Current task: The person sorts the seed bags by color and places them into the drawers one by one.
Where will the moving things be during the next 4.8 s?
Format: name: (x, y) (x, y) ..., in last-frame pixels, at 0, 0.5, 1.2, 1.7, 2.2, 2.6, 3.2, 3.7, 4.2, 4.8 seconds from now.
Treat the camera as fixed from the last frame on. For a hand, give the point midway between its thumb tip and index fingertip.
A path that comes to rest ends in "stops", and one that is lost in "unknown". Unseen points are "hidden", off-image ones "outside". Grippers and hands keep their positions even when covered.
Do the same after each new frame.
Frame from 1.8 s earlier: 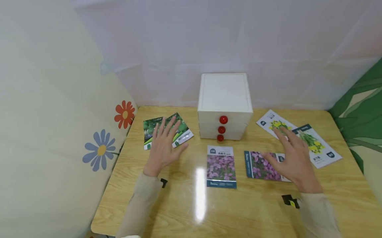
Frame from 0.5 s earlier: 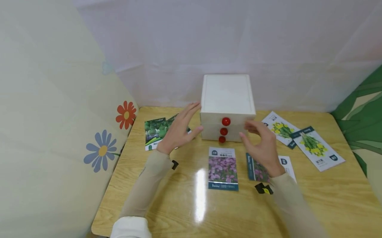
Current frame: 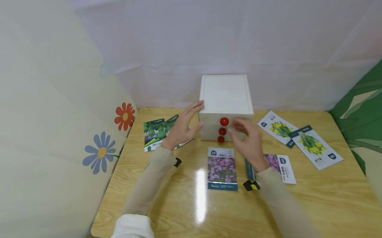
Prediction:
right hand: (234, 126) (228, 125) (227, 123) (227, 122) (227, 124) (227, 124) (227, 126) (227, 128) (227, 131) (227, 133)

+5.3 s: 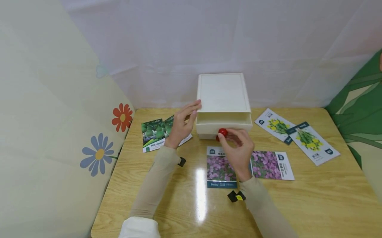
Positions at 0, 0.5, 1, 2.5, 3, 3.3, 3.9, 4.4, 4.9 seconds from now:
white drawer with red knob: (223, 124) (223, 125) (223, 126) (224, 130) (224, 131) stops
right hand: (225, 133) (225, 135) (225, 137) (225, 144) (225, 147) (225, 149) (226, 152) (226, 154) (226, 155)

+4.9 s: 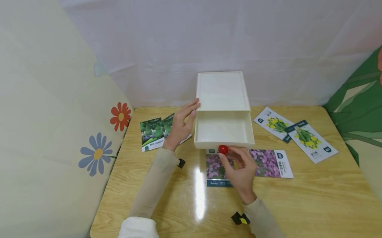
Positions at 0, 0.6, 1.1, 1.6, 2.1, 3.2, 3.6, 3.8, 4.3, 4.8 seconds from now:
left hand: (199, 108) (192, 119) (198, 135) (205, 147) (212, 146) (216, 143) (213, 147) (210, 149) (205, 155) (201, 161)
right hand: (226, 154) (228, 159) (231, 165) (232, 169) (231, 173) (232, 175) (232, 175) (233, 174) (236, 172) (239, 177)

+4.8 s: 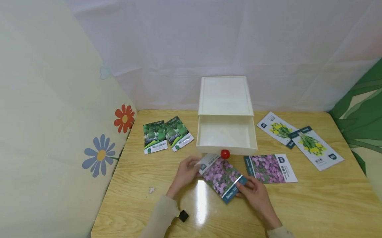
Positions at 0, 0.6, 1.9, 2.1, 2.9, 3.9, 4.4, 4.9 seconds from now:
pink flower seed packet: (221, 176) (221, 177) (224, 182) (225, 182) (228, 182) (227, 181) (229, 179) (230, 172)
left hand: (203, 164) (201, 170) (203, 176) stops
right hand: (241, 182) (242, 186) (250, 183) (251, 182) (256, 182) (257, 181) (260, 181) (263, 175)

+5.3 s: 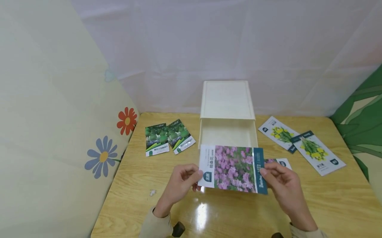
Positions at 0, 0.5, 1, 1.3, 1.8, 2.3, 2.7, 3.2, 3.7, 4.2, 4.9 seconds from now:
pink flower seed packet: (232, 169) (230, 159) (230, 148) (230, 142) (230, 137) (228, 137) (228, 134) (227, 134) (227, 131) (228, 128) (227, 126)
left hand: (204, 177) (204, 168) (203, 157) (203, 152) (203, 150) (202, 148) (202, 145) (202, 144) (202, 140) (203, 135) (204, 131)
right hand: (264, 172) (264, 167) (262, 160) (262, 154) (261, 148) (258, 146) (258, 144) (257, 144) (257, 141) (256, 137) (255, 133)

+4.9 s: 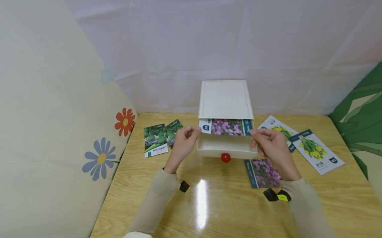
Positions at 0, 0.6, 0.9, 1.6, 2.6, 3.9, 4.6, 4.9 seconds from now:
left hand: (203, 131) (203, 128) (203, 127) (203, 127) (197, 133) (200, 151) (215, 156) (220, 158)
right hand: (254, 133) (253, 130) (253, 129) (254, 129) (260, 131) (271, 146) (282, 154) (285, 157)

